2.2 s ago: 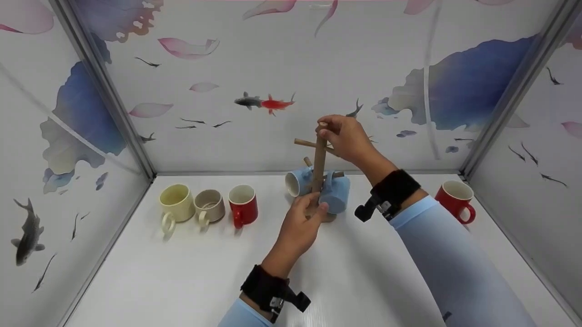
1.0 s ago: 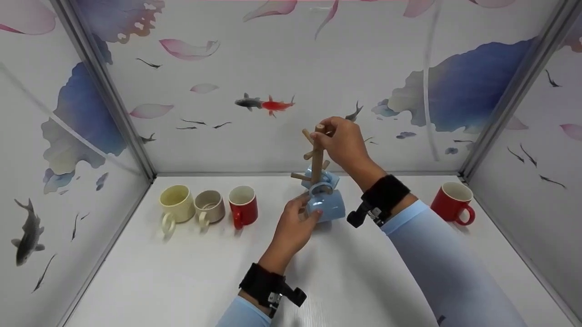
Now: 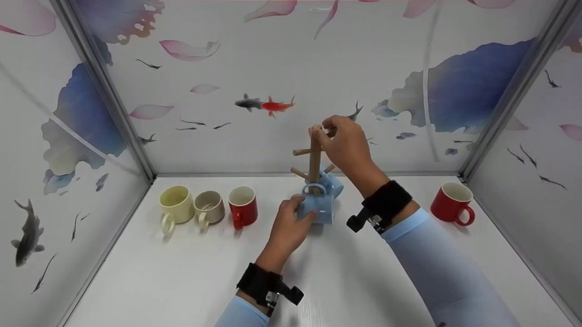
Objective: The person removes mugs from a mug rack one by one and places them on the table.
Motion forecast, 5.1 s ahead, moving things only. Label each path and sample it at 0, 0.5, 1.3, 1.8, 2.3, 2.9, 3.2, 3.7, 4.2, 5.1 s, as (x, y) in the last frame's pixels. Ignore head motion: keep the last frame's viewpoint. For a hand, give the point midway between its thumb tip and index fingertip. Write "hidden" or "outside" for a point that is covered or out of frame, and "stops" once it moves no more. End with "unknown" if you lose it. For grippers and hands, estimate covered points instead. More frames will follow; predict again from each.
light blue mug: (317, 208) (317, 208) (315, 207) (315, 207) (315, 207) (318, 209) (325, 210) (330, 217) (338, 224) (326, 205)
left hand: (314, 204) (312, 204) (307, 206) (307, 209) (308, 209) (305, 208) (308, 210) (313, 209) (337, 216) (326, 208)
right hand: (321, 132) (354, 157) (333, 205) (331, 205) (331, 205) (334, 205) (340, 204) (346, 207) (350, 202) (346, 198)

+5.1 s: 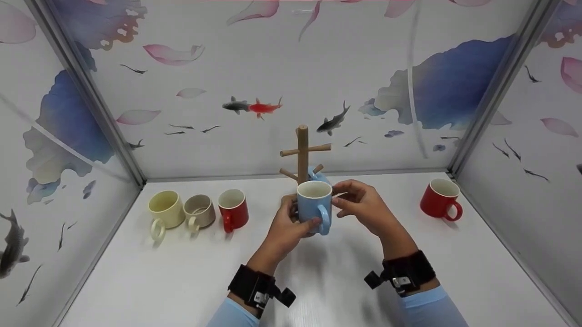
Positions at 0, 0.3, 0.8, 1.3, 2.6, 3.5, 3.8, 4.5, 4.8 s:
light blue mug: (315, 205) (310, 200) (313, 198) (316, 194) (391, 185) (392, 195) (392, 198) (386, 196) (386, 196)
left hand: (316, 208) (310, 205) (313, 202) (312, 200) (354, 232) (359, 239) (360, 239) (356, 235) (349, 225)
right hand: (334, 197) (332, 206) (328, 215) (338, 210) (404, 192) (411, 201) (412, 205) (422, 204) (422, 193)

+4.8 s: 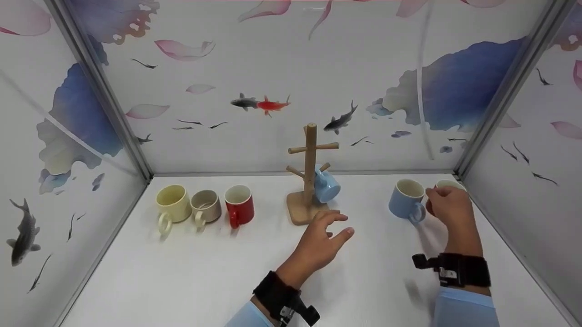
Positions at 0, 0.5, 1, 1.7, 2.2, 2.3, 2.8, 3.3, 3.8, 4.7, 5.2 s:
light blue mug: (326, 187) (326, 187) (326, 187) (325, 187) (327, 187) (329, 189) (329, 199) (318, 206) (312, 207) stops
left hand: (355, 224) (337, 209) (317, 197) (315, 197) (309, 197) (309, 197) (306, 198) (306, 201) (305, 203) stops
right hand: (429, 194) (373, 167) (337, 129) (312, 130) (314, 130) (315, 130) (315, 131) (314, 132) (313, 132) (356, 162) (334, 195)

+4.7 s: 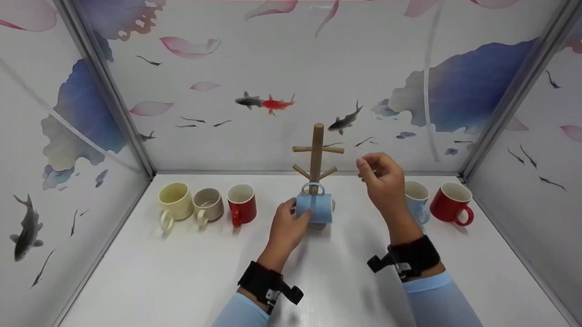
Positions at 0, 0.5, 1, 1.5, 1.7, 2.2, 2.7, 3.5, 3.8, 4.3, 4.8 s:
light blue mug: (315, 208) (314, 207) (314, 207) (316, 207) (318, 207) (328, 215) (334, 225) (334, 219) (332, 207) (330, 198) (328, 196)
left hand: (306, 205) (307, 207) (309, 207) (307, 207) (307, 209) (305, 209) (327, 214) (333, 221) (332, 214) (332, 206) (329, 204)
right hand: (361, 163) (337, 196) (329, 204) (331, 204) (333, 203) (343, 209) (345, 217) (349, 207) (353, 208) (350, 212) (348, 214)

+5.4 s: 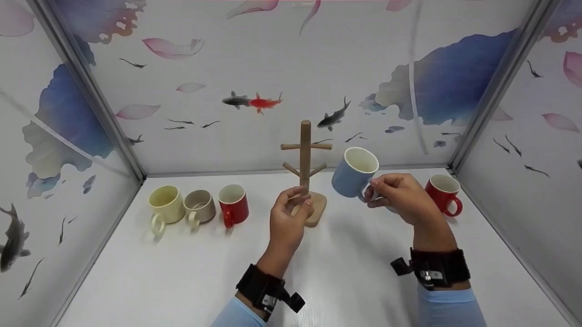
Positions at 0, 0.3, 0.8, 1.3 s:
light blue mug: (355, 173) (366, 176) (365, 189) (363, 192)
right hand: (369, 188) (375, 188) (371, 197) (370, 200)

